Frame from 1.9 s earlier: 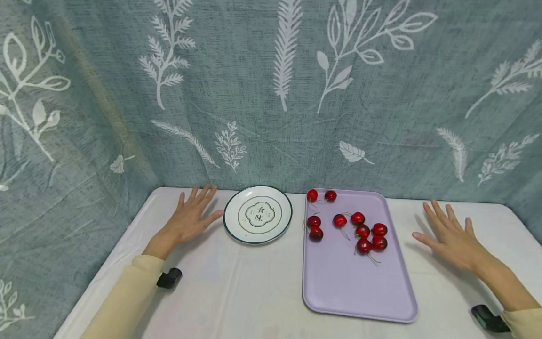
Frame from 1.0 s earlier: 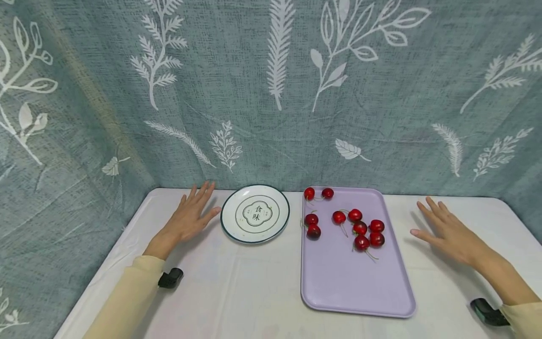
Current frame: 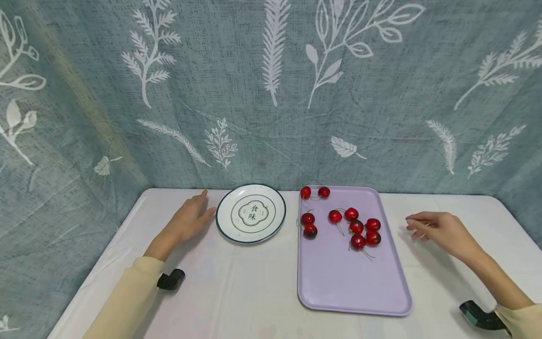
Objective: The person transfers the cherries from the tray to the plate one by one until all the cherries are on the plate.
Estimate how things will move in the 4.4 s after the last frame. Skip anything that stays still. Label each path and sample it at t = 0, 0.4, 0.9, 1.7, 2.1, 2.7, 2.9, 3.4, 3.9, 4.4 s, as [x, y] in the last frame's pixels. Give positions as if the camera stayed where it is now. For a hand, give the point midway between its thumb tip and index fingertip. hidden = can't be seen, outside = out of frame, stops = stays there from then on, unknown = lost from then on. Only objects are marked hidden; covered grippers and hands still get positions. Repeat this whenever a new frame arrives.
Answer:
red cherry: [357, 241] [357, 241] [357, 241] [357, 241] [355, 241] [357, 242] [357, 242] [348, 249] [334, 230] [311, 213]
left hand: [202, 197] [204, 194] [209, 198] [211, 199] [212, 199] [211, 200] stops
right hand: [392, 220] [380, 234] [367, 246] [353, 251] [347, 254] [349, 257] [346, 256] [346, 248] [333, 233] [316, 214]

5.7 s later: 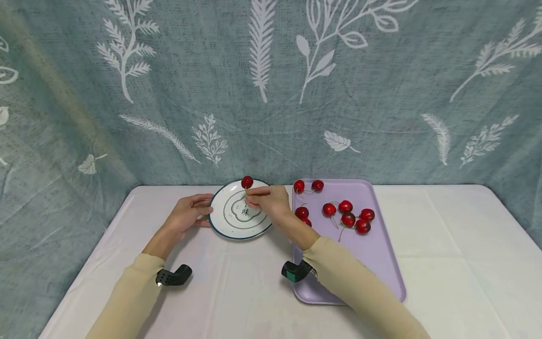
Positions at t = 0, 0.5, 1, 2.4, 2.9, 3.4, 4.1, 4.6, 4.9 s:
red cherry: [246, 182] [241, 180] [243, 184] [230, 195] stops
right hand: [237, 194] [232, 190] [234, 196] [236, 197] [239, 198] [260, 190] [311, 178] [323, 190] [322, 194]

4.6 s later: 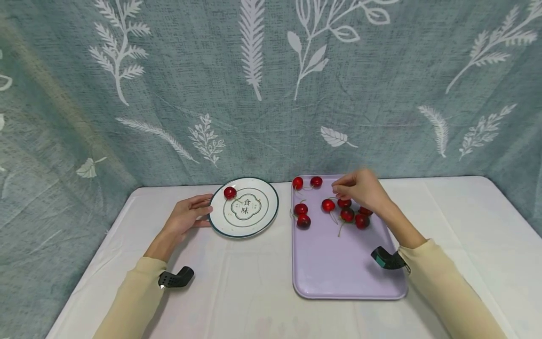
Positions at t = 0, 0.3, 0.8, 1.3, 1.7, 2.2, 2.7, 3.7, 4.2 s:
red cherry: [328, 205] [328, 205] [328, 205] [327, 206] [324, 208] [312, 197] [291, 185] [261, 188] [250, 188]
right hand: [321, 187] [320, 191] [324, 211] [319, 217] [321, 214] [311, 199] [291, 191] [256, 195] [244, 195]

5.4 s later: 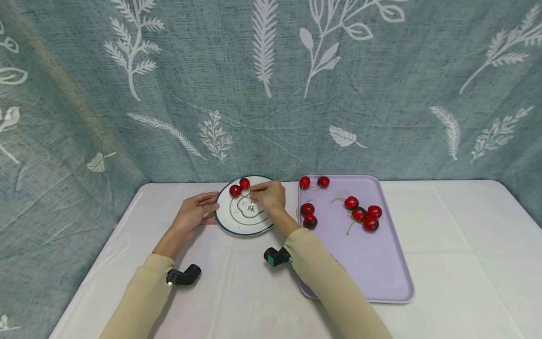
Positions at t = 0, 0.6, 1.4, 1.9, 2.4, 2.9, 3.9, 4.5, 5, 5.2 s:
right hand: [240, 191] [242, 191] [251, 182] [265, 186] [285, 198] [319, 217] [353, 230] [348, 233] [351, 231] [353, 225]

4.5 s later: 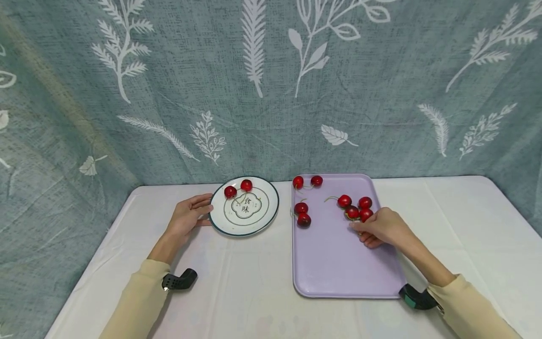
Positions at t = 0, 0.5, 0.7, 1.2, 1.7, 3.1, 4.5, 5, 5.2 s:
red cherry: [352, 212] [357, 212] [358, 207] [339, 196] [304, 190] [258, 186] [250, 183] stops
right hand: [342, 231] [345, 229] [346, 223] [331, 210] [297, 207] [244, 198] [239, 198] stops

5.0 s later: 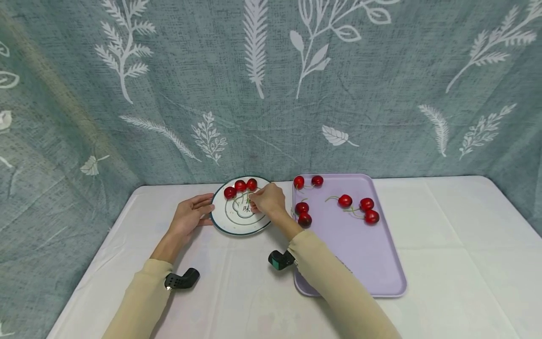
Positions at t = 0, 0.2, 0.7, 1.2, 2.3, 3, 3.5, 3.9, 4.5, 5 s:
red cherry: [371, 217] [371, 217] [371, 217] [371, 217] [371, 217] [368, 217] [366, 217] [368, 215] [361, 213] [348, 202]
right hand: [241, 197] [240, 195] [245, 184] [278, 165] [332, 191] [333, 218] [347, 234] [351, 232] [357, 220] [346, 211]

